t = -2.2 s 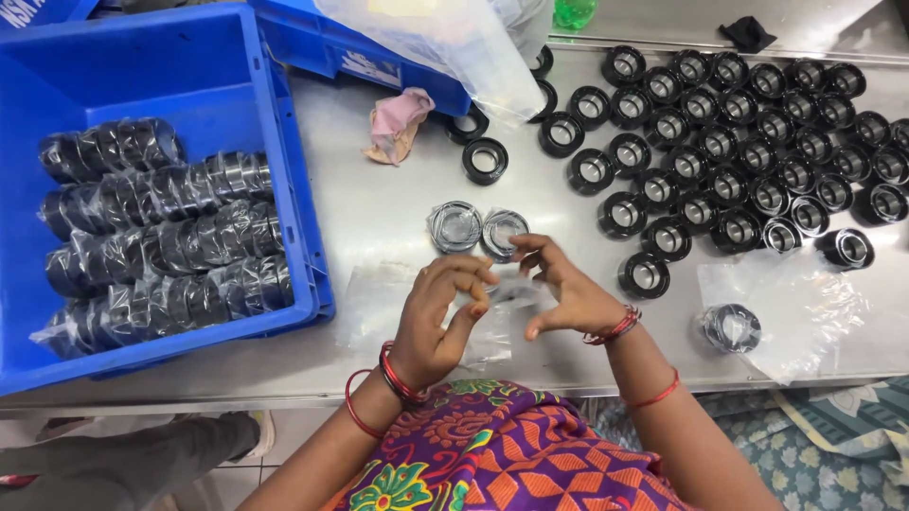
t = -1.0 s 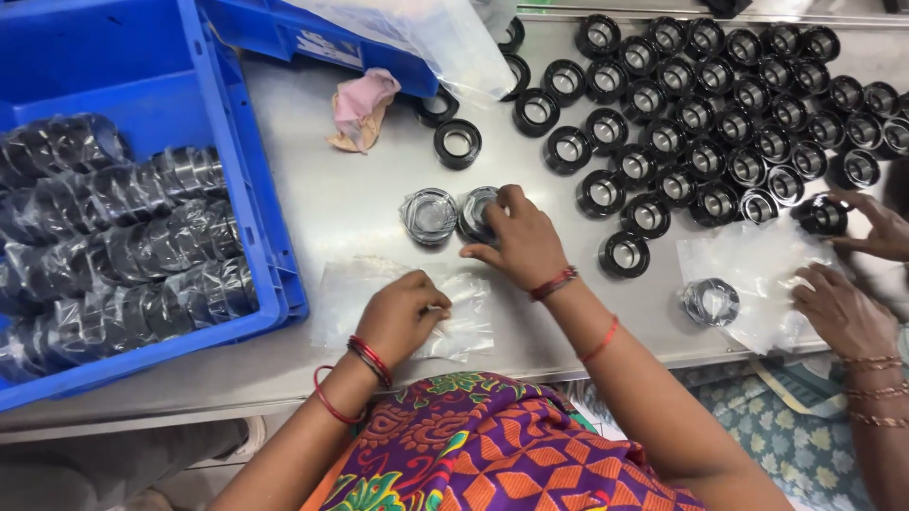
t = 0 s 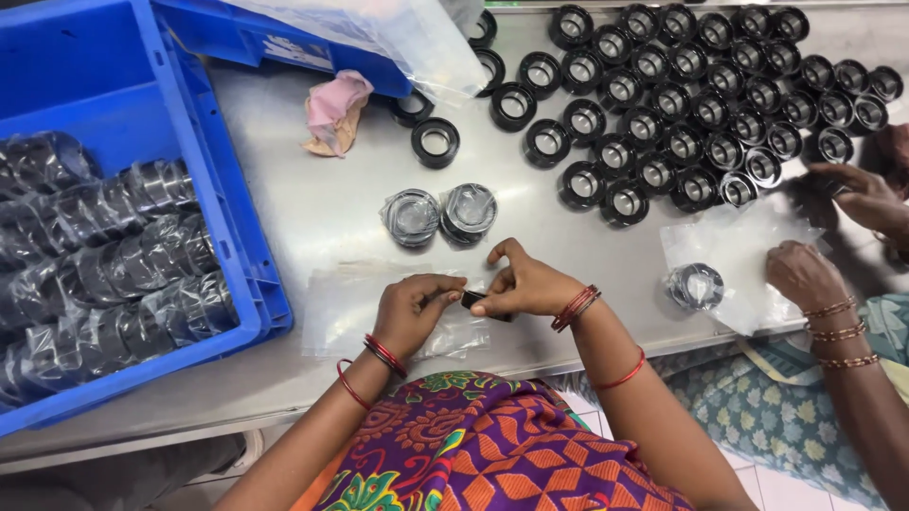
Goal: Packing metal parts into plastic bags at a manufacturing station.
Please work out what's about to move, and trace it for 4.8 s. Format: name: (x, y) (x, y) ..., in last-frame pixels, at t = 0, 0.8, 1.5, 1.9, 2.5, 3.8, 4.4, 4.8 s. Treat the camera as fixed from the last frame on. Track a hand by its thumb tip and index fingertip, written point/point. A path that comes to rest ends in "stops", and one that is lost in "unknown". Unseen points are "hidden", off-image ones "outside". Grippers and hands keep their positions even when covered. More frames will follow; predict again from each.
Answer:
black metal ring: (470, 209) (470, 209) (470, 209) (470, 209) (449, 200) (408, 180) stops
black metal ring: (483, 304) (461, 287) (437, 270) (406, 218) (398, 210) (352, 188) stops
black metal ring: (435, 142) (435, 142) (435, 142) (435, 142) (435, 142) (449, 289) (434, 283) (466, 270)
stack of bagged black rings: (412, 217) (412, 217) (412, 217) (412, 217) (401, 221) (350, 199) stops
stack of bagged black rings: (466, 224) (466, 224) (466, 224) (457, 220) (446, 216) (407, 200) stops
small clear plastic bag: (470, 209) (470, 209) (470, 209) (470, 209) (452, 202) (403, 183) hidden hidden
small clear plastic bag: (452, 315) (455, 289) (446, 282) (417, 217) (411, 216) (347, 191) hidden hidden
small clear plastic bag: hidden hidden hidden hidden hidden (419, 304) (431, 298) (476, 264)
left hand: (457, 297)/(462, 287) (420, 271)/(426, 273) (438, 296)/(441, 280) (397, 289)/(396, 270) (426, 333)/(427, 323) (418, 295)/(419, 286) (415, 285)/(413, 277) (453, 262)/(450, 259)
right hand: (479, 311)/(486, 261) (481, 328)/(494, 256) (472, 269)/(448, 265) (439, 225)/(428, 208) (426, 247)/(442, 176) (454, 305)/(455, 258) (436, 293)/(431, 274) (448, 296)/(440, 231)

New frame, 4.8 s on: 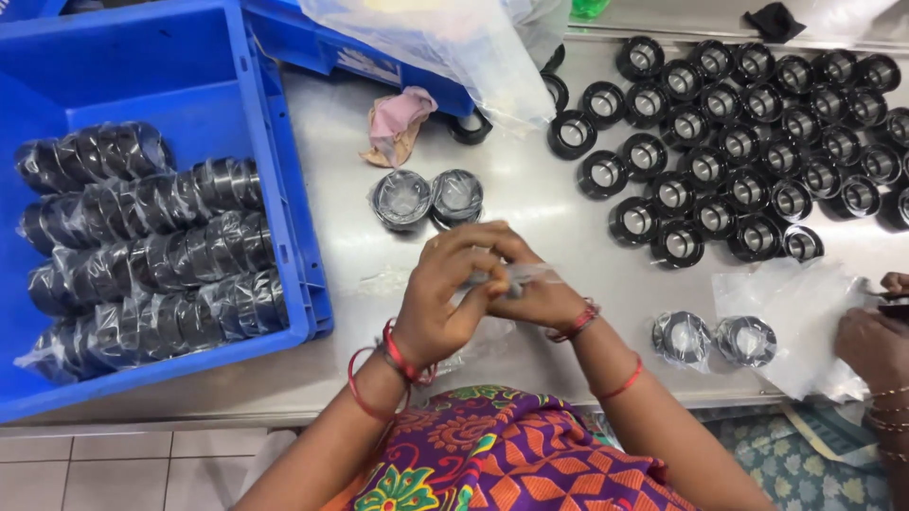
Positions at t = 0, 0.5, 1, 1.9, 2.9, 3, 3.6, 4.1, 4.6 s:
black metal ring: (504, 284) (496, 273) (516, 208) (516, 208) (516, 208) (516, 208) (516, 208) hidden hidden
black metal ring: (602, 175) (602, 175) (597, 162) (520, 299) (511, 286) (519, 280) (515, 273) (509, 217) (511, 209)
small clear plastic bag: (514, 280) (493, 287) (516, 208) (516, 208) (516, 208) (516, 208) (516, 208) hidden hidden
small clear plastic bag: hidden hidden hidden (484, 311) (547, 309) (547, 303) (508, 292) (509, 218) (511, 209)
left hand: (492, 276)/(490, 272) (476, 296)/(481, 281) (479, 308)/(472, 298) (494, 307)/(495, 299) (538, 286)/(543, 282) (542, 281)/(547, 275) (495, 307)/(495, 294) (428, 283)/(433, 277) (492, 305)/(493, 290)
right hand: (481, 307)/(477, 242) (511, 269)/(493, 270) (567, 211)/(583, 165) (528, 299)/(529, 280) (494, 321)/(496, 259) (497, 308)/(507, 252) (524, 286)/(510, 277) (533, 235)/(525, 211) (618, 254)/(612, 191)

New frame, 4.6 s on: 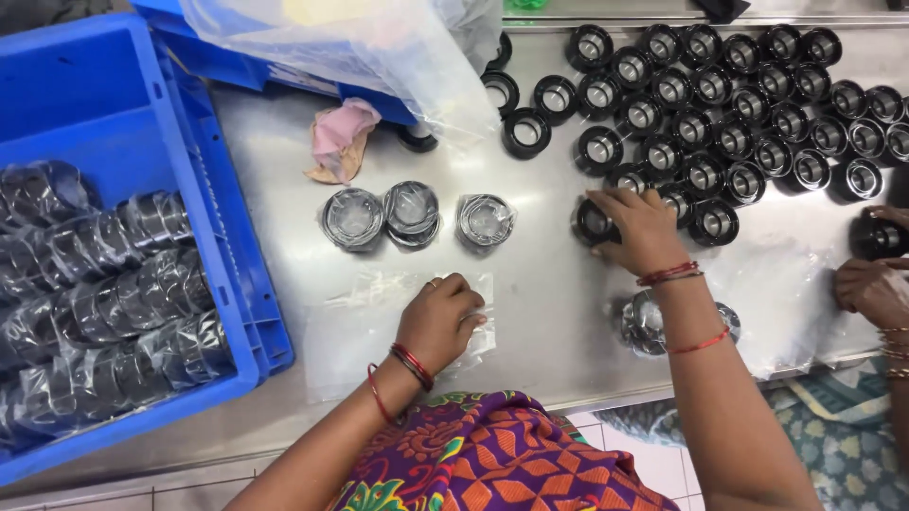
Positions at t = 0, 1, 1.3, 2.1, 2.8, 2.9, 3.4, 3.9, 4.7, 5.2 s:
black metal ring: (596, 221) (573, 298) (528, 312) (517, 290) (490, 287) (495, 279) (495, 224) (502, 218) stops
black metal ring: (654, 237) (654, 237) (654, 237) (654, 237) (654, 237) (654, 237) (654, 237) (632, 235) (505, 292) (508, 289)
small clear plastic bag: hidden hidden (475, 325) (511, 296) (488, 304) (490, 298) (494, 224) (502, 218) stops
small clear plastic bag: hidden hidden hidden hidden hidden hidden hidden hidden (474, 309) (509, 296)
left hand: (479, 316)/(479, 301) (494, 298)/(492, 301) (492, 315)/(492, 306) (499, 301)/(496, 297) (483, 317)/(480, 302) (488, 319)/(486, 304) (405, 293)/(404, 289) (520, 313)/(515, 307) (485, 287)/(487, 283) (487, 291)/(489, 291)
right hand: (600, 255)/(589, 193) (565, 322)/(572, 259) (538, 330)/(521, 280) (521, 343)/(523, 255) (517, 290)/(495, 282) (503, 280)/(494, 274) (542, 254)/(527, 222) (603, 252)/(651, 214) (517, 309)/(517, 286) (512, 324)/(530, 251)

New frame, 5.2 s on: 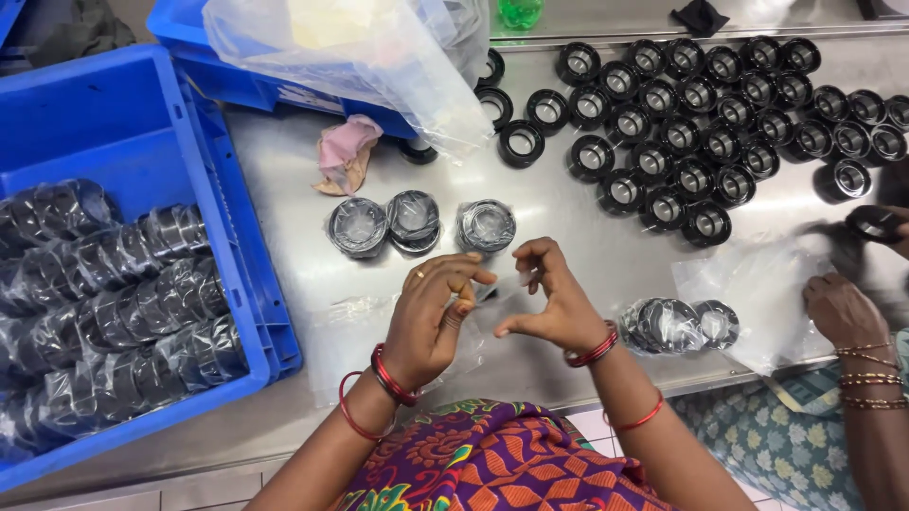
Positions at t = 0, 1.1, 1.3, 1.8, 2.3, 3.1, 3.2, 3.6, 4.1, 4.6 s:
black metal ring: (480, 294) (463, 293) (449, 299) (431, 243) (448, 234) (487, 223) stops
black metal ring: (520, 143) (520, 143) (520, 143) (520, 143) (520, 143) (515, 150) (525, 164) (543, 292) (452, 322) (495, 290)
small clear plastic bag: (486, 301) (463, 297) (457, 305) (446, 240) (466, 230) (487, 228) (487, 228) (487, 228) hidden hidden
small clear plastic bag: hidden hidden hidden hidden hidden hidden hidden (497, 308) (467, 329) (517, 340)
left hand: (465, 297)/(466, 297) (434, 303)/(435, 300) (442, 312)/(436, 299) (388, 321)/(383, 298) (388, 368)/(387, 360) (471, 313)/(467, 313) (473, 312)/(472, 311) (483, 315)/(483, 312) (463, 317)/(462, 319) (486, 328)/(484, 323)
right hand: (495, 329)/(511, 257) (474, 296)/(470, 295) (460, 300)/(454, 295) (437, 250)/(436, 231) (458, 265)/(434, 237) (508, 183)/(514, 128) (518, 194)/(522, 144) (546, 317)/(537, 263) (492, 340)/(485, 306) (463, 328)/(459, 299)

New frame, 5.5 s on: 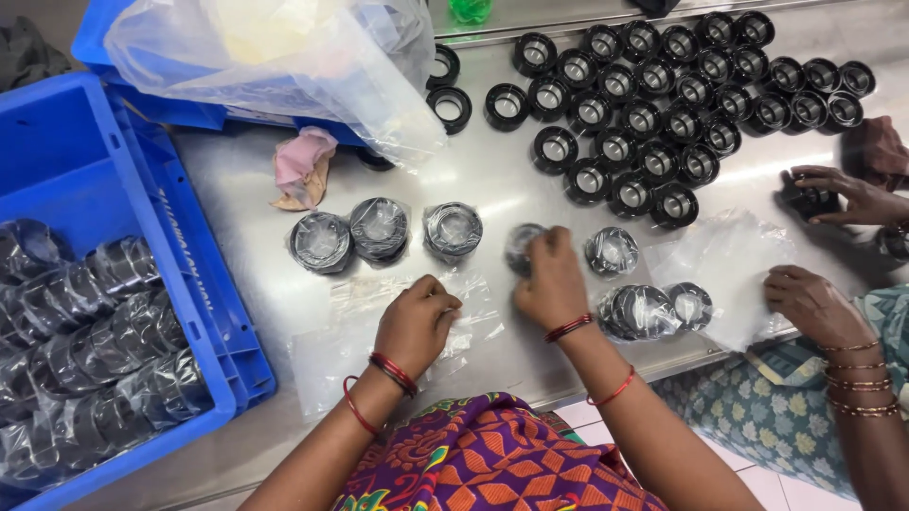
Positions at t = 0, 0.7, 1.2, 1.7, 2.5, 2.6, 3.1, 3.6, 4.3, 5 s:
black metal ring: (527, 248) (498, 233) (498, 233) (498, 233) (498, 233) (498, 233) (498, 233) (498, 233) hidden hidden
black metal ring: (554, 149) (534, 203) (521, 306) (479, 330) (434, 337) (440, 328) (477, 308) (528, 259) (500, 235) (500, 235)
black metal ring: (588, 180) (588, 180) (588, 180) (588, 180) (588, 180) (588, 180) (588, 180) (588, 180) (571, 191) (493, 340)
small clear plastic bag: (527, 248) (498, 233) (498, 233) (498, 233) (498, 233) (498, 233) (498, 233) (498, 233) hidden hidden
small clear plastic bag: hidden hidden hidden (444, 340) (443, 340) (448, 326) (486, 322) (526, 259) (500, 235) (500, 235)
left hand: (452, 313)/(456, 306) (455, 324)/(456, 321) (451, 327)/(449, 323) (450, 327)/(450, 322) (424, 323)/(427, 316) (425, 316)/(429, 315) (464, 338)/(464, 331) (466, 331)/(468, 292) (485, 328)/(479, 322) (465, 330)/(466, 323)
right hand: (532, 273)/(532, 247) (529, 229)/(548, 186) (515, 332)/(520, 279) (490, 337)/(486, 309) (460, 344)/(459, 283) (473, 353)/(471, 268) (467, 312)/(471, 297) (508, 272)/(512, 260) (584, 225)/(559, 173) (491, 336)/(498, 305)

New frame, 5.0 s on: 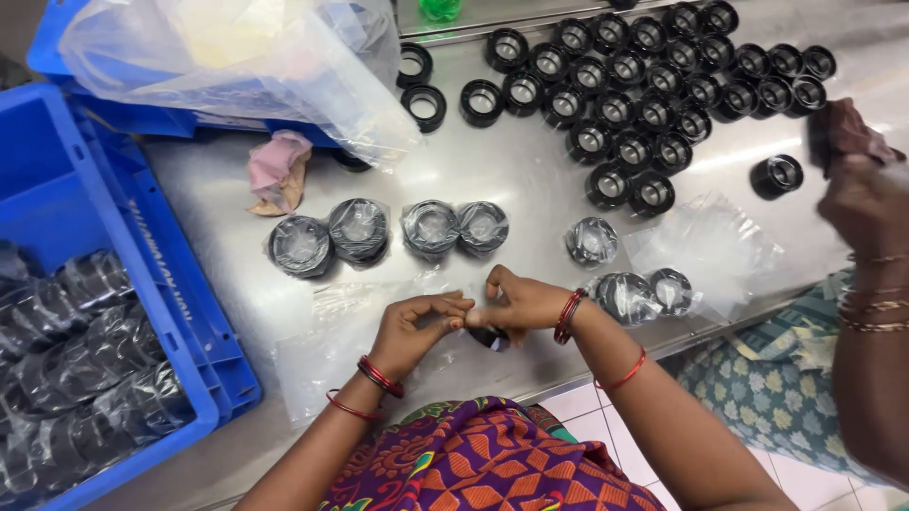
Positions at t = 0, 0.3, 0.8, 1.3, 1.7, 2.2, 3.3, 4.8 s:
black metal ring: (486, 334) (485, 323) (483, 304) (530, 265) stops
black metal ring: (609, 186) (609, 186) (609, 186) (609, 186) (612, 190) (580, 195) (420, 306) (469, 322)
small clear plastic bag: (452, 338) (468, 331) (493, 323) (530, 265) stops
small clear plastic bag: hidden hidden hidden hidden hidden hidden (416, 327) (478, 313)
left hand: (457, 325)/(458, 318) (459, 318)/(455, 319) (469, 343)/(469, 337) (457, 324)/(453, 316) (447, 317)/(439, 314) (437, 305)/(437, 307) (413, 320)/(411, 312) (462, 351)/(460, 340)
right hand: (484, 330)/(490, 299) (487, 352)/(477, 303) (481, 316)/(479, 303) (537, 290)/(537, 275) (607, 200)/(636, 175) (565, 220)/(602, 181) (455, 330)/(462, 304) (473, 315)/(467, 286)

